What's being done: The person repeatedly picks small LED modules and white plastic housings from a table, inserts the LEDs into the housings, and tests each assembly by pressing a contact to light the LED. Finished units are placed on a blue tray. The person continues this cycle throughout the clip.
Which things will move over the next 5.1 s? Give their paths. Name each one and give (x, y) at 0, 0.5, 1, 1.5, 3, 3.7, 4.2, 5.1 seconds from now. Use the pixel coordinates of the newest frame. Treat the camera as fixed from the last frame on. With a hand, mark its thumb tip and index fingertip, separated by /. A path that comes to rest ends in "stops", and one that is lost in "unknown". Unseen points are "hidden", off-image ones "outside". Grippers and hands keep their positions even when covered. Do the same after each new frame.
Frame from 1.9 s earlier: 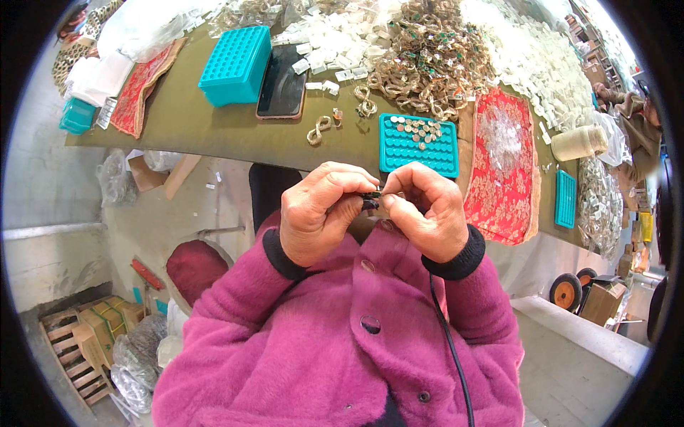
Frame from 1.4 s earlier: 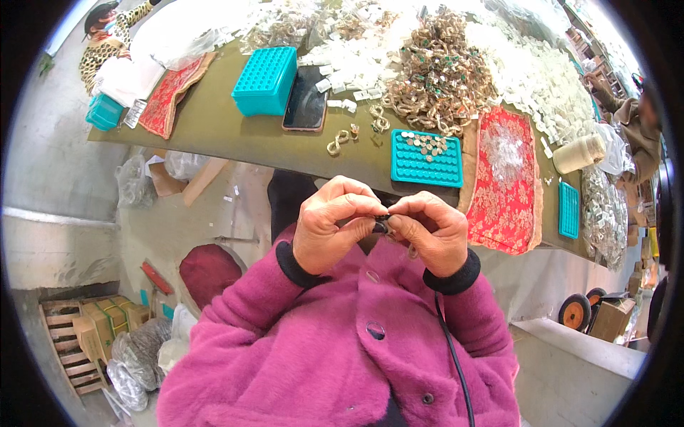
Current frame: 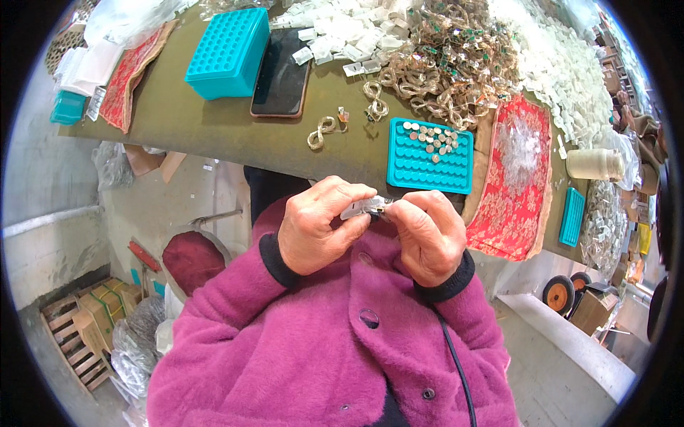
coiled LED wire string with module: (383, 208) (382, 214) (381, 216) (381, 219) (381, 210) (402, 245) (416, 268) (390, 213)
white hinged plastic housing: (362, 207) (364, 207) (369, 212) (371, 216) (372, 208) (376, 223) (374, 217) (377, 183)
left hand: (360, 216)/(369, 191) (364, 218)/(371, 193) (364, 216)/(375, 199) (365, 219)/(376, 202) (370, 219)/(375, 196) (367, 222)/(382, 208) (372, 228)/(386, 208) (379, 195)/(393, 181)
right hand: (400, 223)/(394, 205) (392, 218)/(392, 205) (389, 219)/(394, 208) (387, 224)/(394, 212) (399, 227)/(393, 213) (391, 218)/(399, 211) (402, 229)/(399, 232) (437, 165)/(444, 154)

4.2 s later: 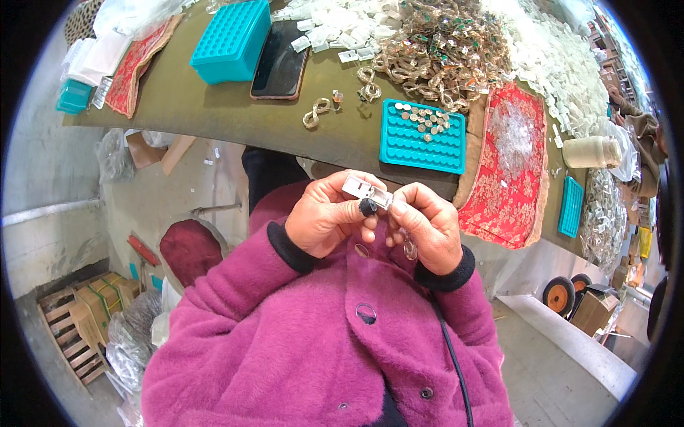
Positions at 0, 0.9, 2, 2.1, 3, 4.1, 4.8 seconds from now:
coiled LED wire string with module: (409, 246) (382, 189) (395, 188) (396, 191) (389, 195) (371, 241) hidden
white hinged plastic housing: (367, 192) (369, 159) (397, 176) (400, 178) (381, 172) (387, 198) (377, 200)
silver button battery: (427, 138) (429, 133) (404, 180) hidden hidden hidden hidden
left hand: (364, 202)/(379, 184) (371, 171)/(385, 158) (390, 197)/(400, 175) (391, 201)/(402, 181) (370, 181)/(387, 171) (376, 216)/(386, 199) (371, 214)/(379, 184)
right hand: (395, 205)/(392, 210) (430, 146)/(436, 134) (412, 196)/(416, 178) (413, 204)/(416, 184) (434, 144)/(438, 136) (396, 209)/(403, 191) (386, 212)/(379, 216)

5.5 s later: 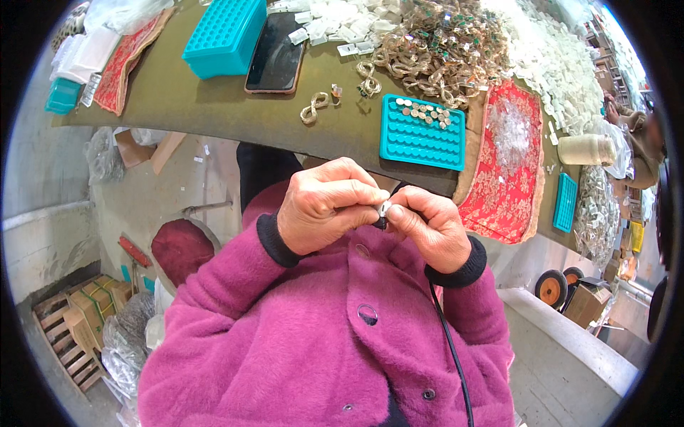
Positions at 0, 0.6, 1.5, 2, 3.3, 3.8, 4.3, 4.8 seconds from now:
coiled LED wire string with module: hidden hidden hidden (367, 240) (358, 248) (342, 236) (350, 198) (362, 175)
white hinged plastic housing: (385, 208) (388, 214) (381, 213) (345, 201) (367, 211) (371, 192) (389, 161) (389, 128)
left hand: (370, 214)/(385, 197) (374, 220)/(389, 204) (379, 225)/(386, 204) (345, 213)/(352, 192) (357, 215)/(360, 192) (355, 193)/(367, 179) (377, 156)/(389, 148) (388, 131)/(403, 115)
right hand: (386, 213)/(384, 217) (390, 216)/(392, 221) (386, 218)/(393, 227) (387, 227)/(375, 217) (387, 204)/(388, 187) (392, 186)/(400, 173) (403, 160)/(410, 139) (410, 149)/(418, 121)

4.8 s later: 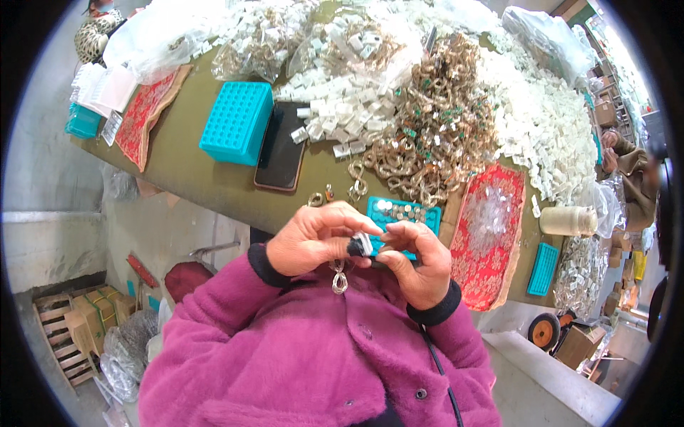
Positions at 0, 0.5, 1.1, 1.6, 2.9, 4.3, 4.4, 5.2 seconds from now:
white hinged plastic housing: (363, 243) outside hidden hidden hidden hidden hidden hidden
coiled LED wire string with module: (318, 197) (318, 197) (323, 198) (347, 227) (360, 249) (387, 240) (386, 240) (372, 254)
white hinged plastic housing: (299, 135) (299, 135) (299, 135) (299, 135) (299, 135) (310, 142) (312, 147) (356, 251)
left hand: (362, 247)/(377, 231) (373, 3)/outside (313, 214)/(318, 194) (342, 246)/(345, 232) (347, 249)/(355, 236) (297, 151)/(306, 131) (298, 159)/(307, 139) (359, 261)/(362, 240)
right hand: (384, 250)/(393, 227) (390, 249)/(391, 242) (375, 255)/(375, 248) (355, 238)/(359, 219) (372, 254)/(374, 249) (391, 246)/(398, 241) (390, 246)/(397, 242) (377, 260)/(383, 254)

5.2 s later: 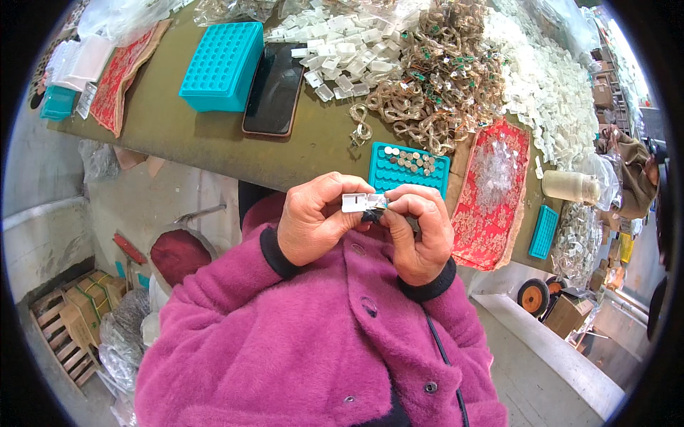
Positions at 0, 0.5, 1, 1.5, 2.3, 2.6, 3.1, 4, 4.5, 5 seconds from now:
coiled LED wire string with module: (382, 204) (375, 207) (372, 202) (378, 200) (397, 232) (390, 213) (386, 211) (380, 209) (368, 239) (363, 237)
white hinged plastic housing: (362, 202) (360, 205) (360, 198) (363, 196) (371, 198) (357, 195) (361, 196) (382, 195) (378, 194) (373, 182)
silver button battery: hidden hidden hidden hidden (413, 170) (413, 170) (413, 170) (413, 170) (413, 170) (406, 186)
left hand: (365, 213)/(369, 190) (358, 216)/(366, 194) (366, 215)/(373, 188) (366, 210)/(371, 185) (365, 205)/(379, 194) (357, 204)/(368, 192) (359, 212)/(372, 202) (378, 221)/(388, 198) (370, 214)/(384, 204) (369, 200)/(381, 190)
right hand: (387, 211)/(395, 205) (382, 213)/(385, 206) (386, 213)/(379, 197) (391, 213)/(396, 203) (399, 209)/(395, 214) (422, 197)/(433, 186) (423, 178)/(429, 172) (399, 217)/(401, 200) (408, 196)/(416, 190) (408, 191)/(410, 187)

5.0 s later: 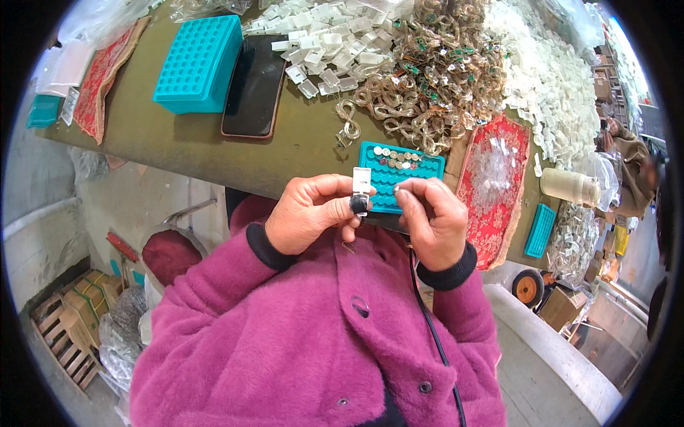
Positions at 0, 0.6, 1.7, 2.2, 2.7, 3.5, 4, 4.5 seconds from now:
coiled LED wire string with module: (351, 243) (365, 218) (365, 233) (400, 256) hidden hidden (377, 250) (355, 265)
white hinged plastic housing: (361, 186) (367, 208) (363, 206) (373, 219) (371, 233) (372, 239) (370, 232) (366, 242)
left hand: (357, 205)/(370, 192) (356, 228)/(369, 206) (358, 224)/(369, 196) (354, 223)/(370, 204) (362, 237)/(374, 223) (365, 245)/(378, 230) (360, 241)/(370, 225) (356, 251)/(352, 224)
right hand: (399, 194)/(401, 189) (374, 218)/(377, 232) (372, 217)/(363, 227) (388, 208)/(375, 227) (375, 230)/(379, 241) (377, 242)/(375, 246) (462, 218)/(472, 218) (474, 215)/(478, 215)

